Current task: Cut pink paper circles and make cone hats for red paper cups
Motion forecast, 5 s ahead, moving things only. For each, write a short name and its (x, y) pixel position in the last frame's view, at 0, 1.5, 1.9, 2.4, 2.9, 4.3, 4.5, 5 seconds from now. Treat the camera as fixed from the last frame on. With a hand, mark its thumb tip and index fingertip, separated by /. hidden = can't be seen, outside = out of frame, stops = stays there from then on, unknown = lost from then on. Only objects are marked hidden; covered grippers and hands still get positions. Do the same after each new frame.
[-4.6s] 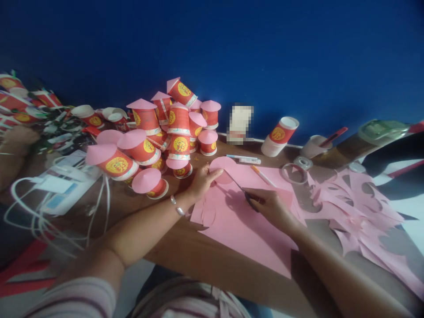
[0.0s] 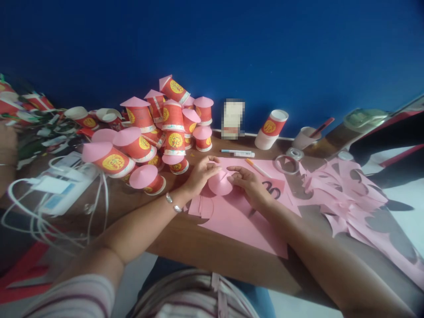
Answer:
pink paper circle: (221, 182) (223, 175) (223, 174) (222, 173) (223, 172) (225, 171) (225, 171) (223, 174)
left hand: (223, 167)/(218, 163) (222, 167)/(220, 161) (222, 166)/(219, 160) (218, 162)/(218, 160) (220, 165)/(218, 159) (223, 168)/(226, 169) (224, 168)/(227, 169) (224, 169)/(220, 174)
right hand: (228, 179)/(229, 170) (229, 177)/(233, 180) (231, 175)/(232, 179) (231, 174)/(233, 178) (231, 174)/(231, 178) (236, 170)/(237, 176) (236, 170)/(237, 176) (232, 173)/(232, 179)

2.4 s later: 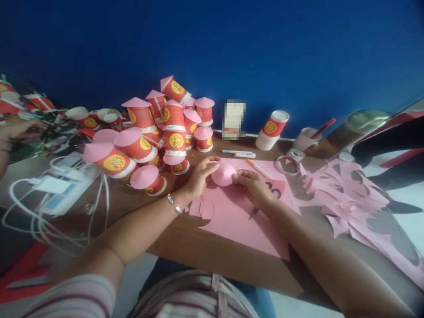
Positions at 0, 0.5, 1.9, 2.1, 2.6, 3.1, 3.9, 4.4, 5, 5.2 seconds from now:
pink paper circle: (223, 174) (224, 173) (226, 172) (226, 172) (224, 175) (222, 174) (226, 179) stops
left hand: (219, 163)/(219, 160) (221, 166)/(219, 160) (224, 168)/(227, 170) (225, 169)/(228, 170) (225, 170)/(221, 175) (223, 165)/(221, 167) (229, 173)/(222, 178) (232, 175)/(226, 178) (232, 179)/(228, 170) (231, 179)/(228, 170)
right hand: (232, 175)/(234, 178) (232, 174)/(232, 179) (237, 171)/(238, 176) (237, 171)/(238, 176) (233, 173)/(233, 180) (230, 176)/(230, 174) (231, 175)/(234, 178) (232, 174)/(234, 169) stops

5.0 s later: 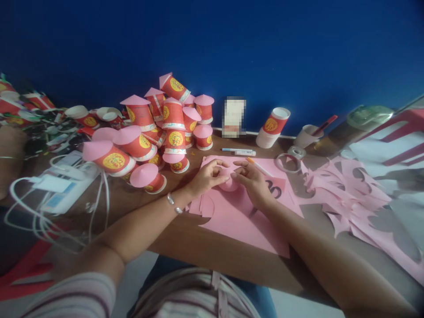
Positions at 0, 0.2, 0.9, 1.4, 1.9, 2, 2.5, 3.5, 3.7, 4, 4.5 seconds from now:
left hand: (232, 177)/(228, 169) (231, 177)/(228, 168) (228, 172)/(226, 166) (224, 166)/(224, 161) (224, 166)/(221, 159) (224, 166)/(222, 159) (225, 168)/(223, 161) (229, 176)/(226, 161) (228, 175)/(224, 160) (226, 173)/(223, 159) (222, 166)/(223, 160)
right hand: (232, 173)/(234, 165) (232, 172)/(234, 165) (228, 177)/(229, 169) (232, 174)/(233, 165) (233, 174)/(232, 167) (232, 174)/(231, 171) (231, 176)/(233, 179) (231, 176)/(233, 179) (237, 168)/(236, 177) (239, 166)/(235, 173) (234, 172)/(234, 178)

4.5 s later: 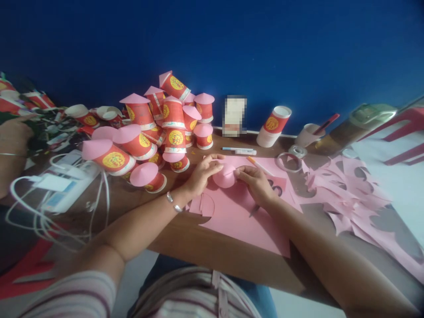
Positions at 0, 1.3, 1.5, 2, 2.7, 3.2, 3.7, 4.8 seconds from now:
white glue stick: (246, 152) (246, 152) (243, 153) (237, 154) (239, 171) (239, 171) (233, 174) (252, 158)
small translucent glue cap: (238, 152) (238, 152) (237, 153) (235, 149) (233, 174) (229, 172) (225, 171) (227, 152)
left hand: (223, 165)/(223, 159) (222, 169)/(217, 177) (219, 166)/(223, 165) (222, 168)/(220, 152) (234, 179)/(228, 163) (231, 175)/(231, 172) (231, 174)/(230, 170) (227, 160)/(229, 158)
right hand: (234, 171)/(235, 177) (249, 159)/(244, 158) (250, 150)/(246, 153) (241, 158)/(241, 157) (230, 176)/(233, 175) (239, 170)/(237, 169) (233, 174)/(234, 172) (258, 155)/(256, 160)

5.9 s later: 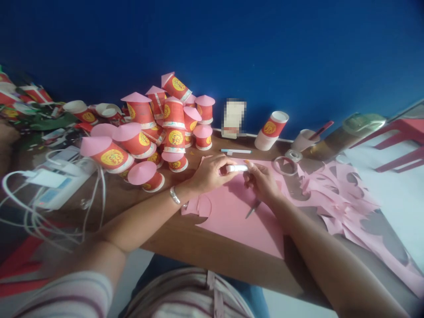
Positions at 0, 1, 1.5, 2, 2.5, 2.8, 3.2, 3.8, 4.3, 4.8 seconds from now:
pink paper circle: (227, 183) (223, 188) stops
white glue stick: (237, 169) (233, 184) (231, 183) (236, 181) (229, 184) (234, 182) (242, 177) (234, 181) (242, 177) (235, 180)
left hand: (238, 170)/(237, 166) (218, 193)/(218, 196) (219, 192)/(215, 197) (219, 192)/(218, 195) stops
right hand: (248, 162)/(247, 175) (226, 187)/(229, 187) (224, 187)/(228, 187) (230, 182)/(235, 184) (224, 186)/(227, 188) (227, 183)/(232, 185) (233, 180)/(237, 182) (228, 182)/(232, 184) (233, 179)/(237, 181) (230, 181)/(234, 183)

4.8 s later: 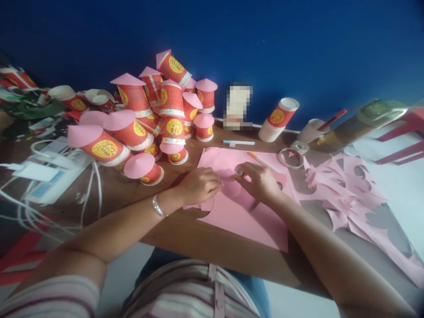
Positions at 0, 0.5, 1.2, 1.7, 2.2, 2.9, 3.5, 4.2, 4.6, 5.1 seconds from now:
pink paper circle: (228, 184) (228, 184) (227, 177) (232, 176) stops
white glue stick: (238, 173) (238, 173) (245, 162) (239, 161) (239, 157) (244, 157) (256, 145) (249, 151) (245, 153) (241, 156)
small translucent glue cap: (232, 145) (232, 145) (232, 145) (232, 145) (232, 145) (232, 145) (232, 145) (239, 148) (238, 151) (234, 155)
left hand: (222, 186)/(221, 188) (222, 186)/(219, 189) (225, 181)/(224, 167) (242, 165)/(239, 159) (246, 158)/(235, 159) (240, 161)/(240, 152) (223, 149)/(226, 144) (234, 149)/(236, 148) (233, 152)/(236, 151) (225, 181)/(230, 164)
right hand: (233, 174)/(237, 176) (234, 173)/(236, 175) (254, 156)/(249, 157) (252, 159)/(243, 156) (246, 162)/(244, 154) (250, 159)/(245, 158) (261, 148)/(259, 149) (256, 153)/(253, 151) (253, 157)/(248, 154) (253, 159)/(248, 152)

